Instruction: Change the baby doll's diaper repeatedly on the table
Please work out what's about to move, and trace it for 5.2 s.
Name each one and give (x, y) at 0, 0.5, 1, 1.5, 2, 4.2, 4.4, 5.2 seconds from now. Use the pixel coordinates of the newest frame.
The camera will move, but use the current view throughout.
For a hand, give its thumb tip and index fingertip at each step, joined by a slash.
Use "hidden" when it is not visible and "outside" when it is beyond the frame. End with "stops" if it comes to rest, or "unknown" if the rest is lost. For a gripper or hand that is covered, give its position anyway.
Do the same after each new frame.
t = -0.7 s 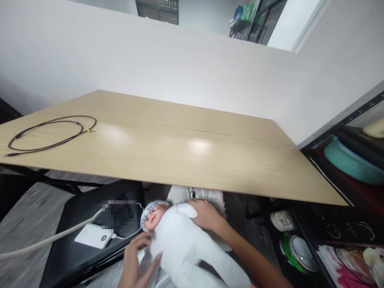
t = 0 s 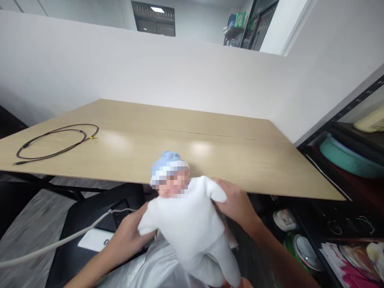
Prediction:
baby doll in white outfit: (193, 228) (200, 170) (198, 160) (198, 150) (198, 136) (199, 129) stops
white diaper with orange band: (229, 236) (229, 236) (229, 236) (229, 236) hidden (213, 220) (214, 219) (199, 185)
left hand: (156, 224)/(160, 205) (181, 160)/(179, 156) (180, 149)/(178, 147) (181, 139)/(180, 136) (183, 129)/(181, 127) (208, 218)/(208, 224) unknown
right hand: (216, 195)/(209, 182) (223, 161)/(221, 155) (220, 153)/(219, 148) (218, 145)/(218, 140) (214, 132)/(214, 128) (224, 215)/(221, 215) (218, 220)/(216, 220) (214, 196)/(218, 194)

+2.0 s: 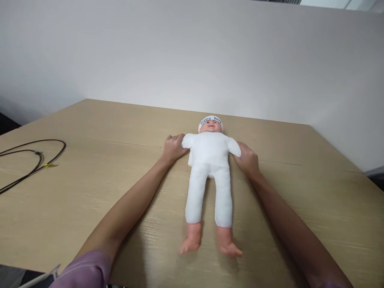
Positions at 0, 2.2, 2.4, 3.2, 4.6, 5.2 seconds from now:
left hand: (187, 145)/(184, 141) outside unknown
right hand: (234, 151)/(234, 143) outside outside outside (197, 283)/(194, 249) (194, 250)/(192, 218)

